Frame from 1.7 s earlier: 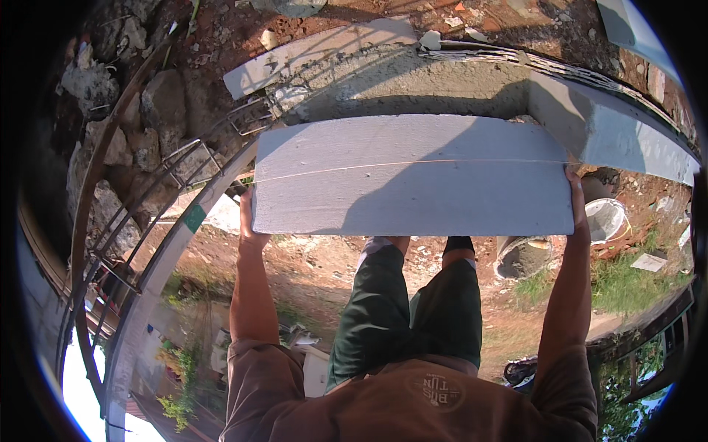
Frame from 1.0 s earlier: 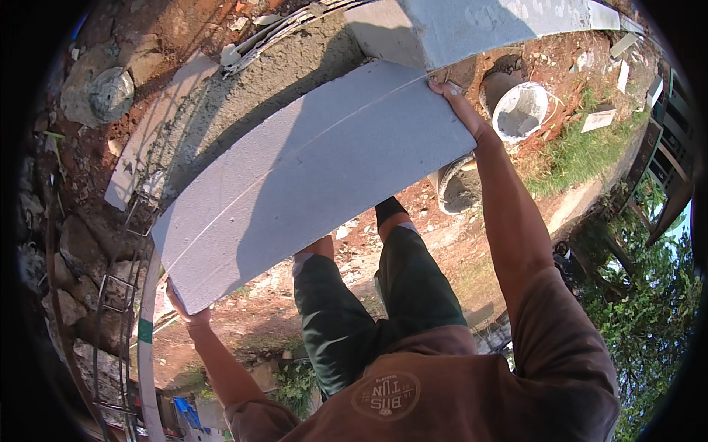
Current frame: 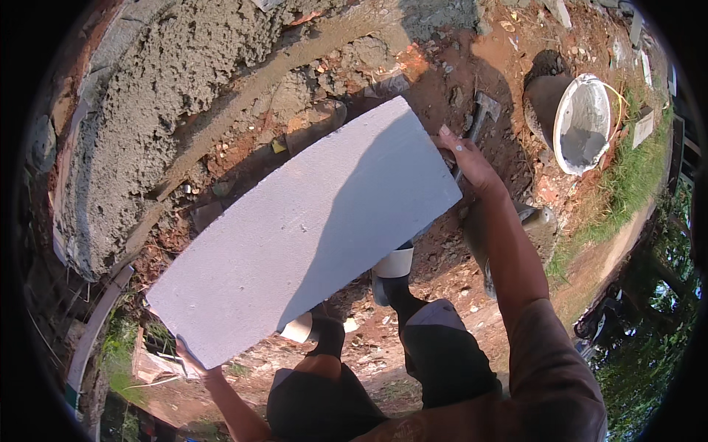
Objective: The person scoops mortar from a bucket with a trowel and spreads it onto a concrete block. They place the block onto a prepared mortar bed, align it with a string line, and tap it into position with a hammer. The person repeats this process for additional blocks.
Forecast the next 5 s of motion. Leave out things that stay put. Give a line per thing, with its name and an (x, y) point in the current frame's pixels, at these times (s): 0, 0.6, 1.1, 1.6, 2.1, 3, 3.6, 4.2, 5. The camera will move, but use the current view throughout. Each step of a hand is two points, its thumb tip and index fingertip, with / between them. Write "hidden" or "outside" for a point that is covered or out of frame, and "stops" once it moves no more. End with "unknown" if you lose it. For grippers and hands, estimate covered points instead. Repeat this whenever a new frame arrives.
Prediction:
light grey concrete block: (308, 227) (303, 210) (294, 208) (310, 203) (320, 217) (306, 226) (308, 223) stops
metal hatchet hammer: (476, 127) (479, 133) (411, 147) (451, 243) (444, 240) (442, 228) (410, 183) (512, 241) (463, 254)
left hand: (175, 344)/(184, 321) (190, 323)/(195, 299) (194, 317)/(200, 293) (194, 316)/(200, 293) (289, 239)/(248, 210) (338, 205)/(295, 173) unknown
right hand: (442, 129)/(431, 139) (483, 163)/(470, 157) (410, 175)/(418, 160) (447, 266)/(454, 250) (445, 264)/(446, 247) (442, 251)/(441, 240) (422, 224)/(428, 227) (488, 287)/(461, 272) (455, 284)/(447, 270)

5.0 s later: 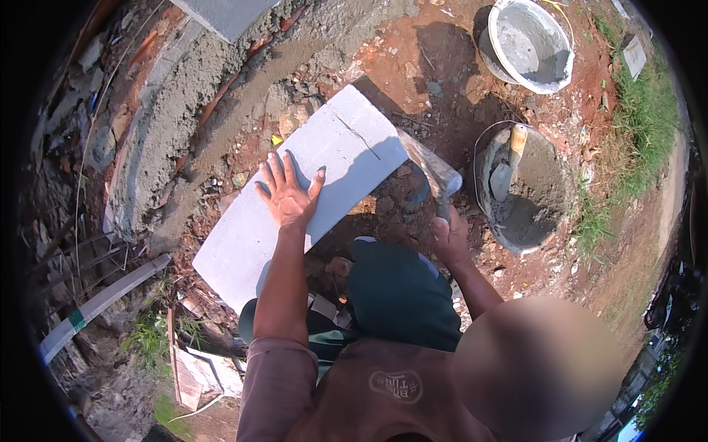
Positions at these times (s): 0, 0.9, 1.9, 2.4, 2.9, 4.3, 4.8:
light grey concrete block: (301, 193) (299, 193) (307, 190) (300, 193) (301, 190) (278, 183) (278, 183)
metal hatchet hammer: (441, 193) (375, 147) (444, 211) (424, 196) (441, 193) (423, 140) (382, 144)
left hand: (321, 175)/(282, 155) (325, 175)/(287, 155) (318, 177)/(280, 156) (294, 193)/(265, 176) (238, 312)/(219, 307) (247, 203)/(217, 203) (251, 191)/(218, 191)
right hand: (433, 217)/(433, 217) (383, 164)/(400, 177) (431, 230)/(433, 234) (423, 220)/(424, 234) (436, 224)/(441, 230) (408, 176)/(412, 180) (390, 166)/(395, 176)

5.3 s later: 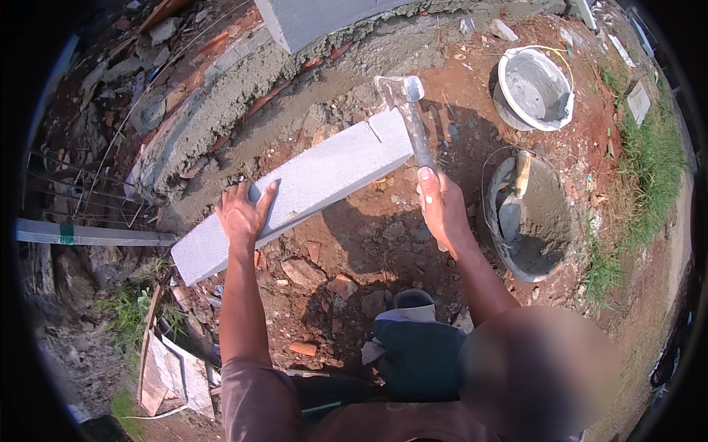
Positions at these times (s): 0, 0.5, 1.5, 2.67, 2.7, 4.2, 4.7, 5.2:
light grey concrete block: (299, 188) (289, 196) (296, 190) (299, 194) (300, 195) (305, 206) stops
metal hatchet hammer: (418, 141) (525, 179) (433, 142) (371, 119) (372, 120) (391, 163) (457, 144) (447, 121)
left hand: (274, 188)/(243, 183) (267, 197)/(237, 194) (161, 272)/(152, 270) (195, 251)/(201, 254) (195, 252)/(204, 256) (201, 252)/(203, 257) (206, 256)/(200, 263) (209, 256)/(203, 258)
right hand: (421, 171)/(421, 189) (472, 219)/(445, 211) (422, 141)/(409, 150) (376, 132)/(384, 147) (374, 131)/(384, 145) (390, 173)/(397, 181) (453, 181)/(441, 162) (441, 145)/(422, 157)

